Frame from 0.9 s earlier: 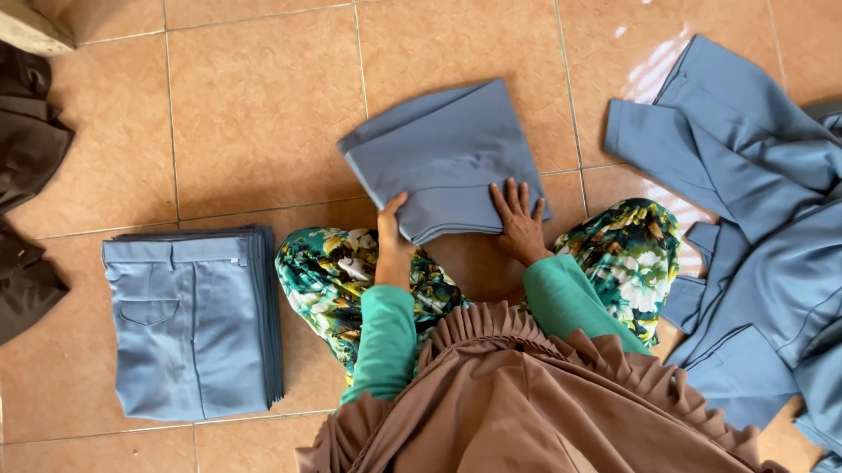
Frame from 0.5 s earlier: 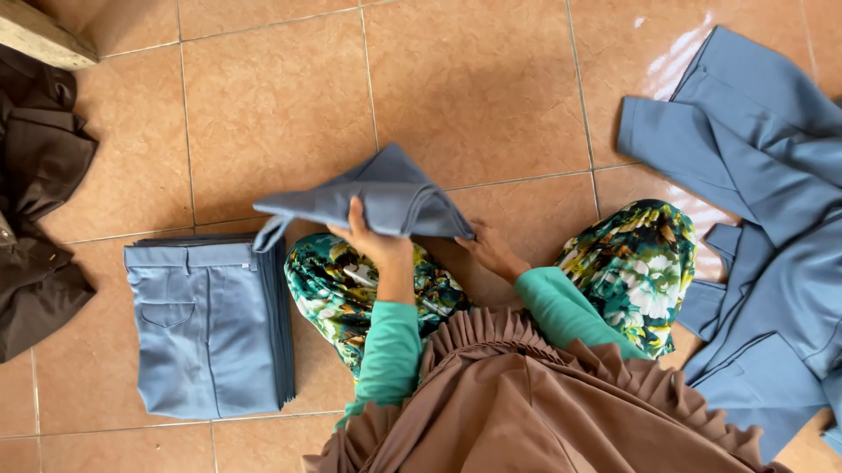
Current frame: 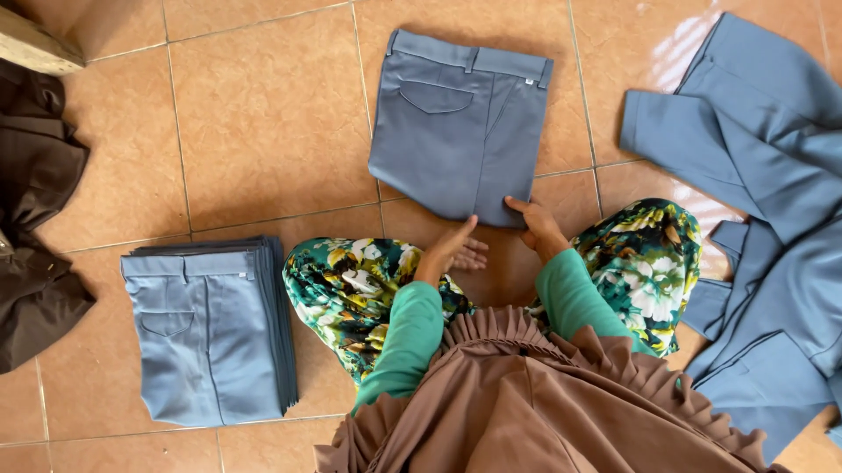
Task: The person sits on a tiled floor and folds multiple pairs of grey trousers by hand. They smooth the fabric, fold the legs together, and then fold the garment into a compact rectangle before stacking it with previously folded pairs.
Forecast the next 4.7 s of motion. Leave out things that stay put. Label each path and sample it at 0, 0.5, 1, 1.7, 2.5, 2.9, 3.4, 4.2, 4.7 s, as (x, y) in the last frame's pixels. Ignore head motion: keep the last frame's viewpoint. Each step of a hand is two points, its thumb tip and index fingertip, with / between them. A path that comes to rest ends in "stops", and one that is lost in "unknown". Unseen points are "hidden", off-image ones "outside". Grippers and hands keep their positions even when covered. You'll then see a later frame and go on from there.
folded blue-grey trousers: (460, 129) (461, 136) (467, 144) (467, 144) (483, 150) (484, 147) (386, 142) (214, 337) (210, 335)
left hand: (474, 210)/(484, 241) (414, 193)/(375, 201) (445, 198)/(441, 176) (474, 136)/(465, 107) (432, 158)/(401, 160) (431, 151)/(414, 157) (330, 147)/(311, 148) (176, 349)/(153, 357) (185, 344)/(141, 352)
right hand: (501, 194)/(514, 187) (516, 197)/(525, 189) (534, 179)/(552, 157) (485, 133)/(489, 104) (537, 140)/(562, 124) (536, 137)/(555, 133) (440, 126)/(459, 123) (267, 337)/(283, 313) (262, 346)/(279, 319)

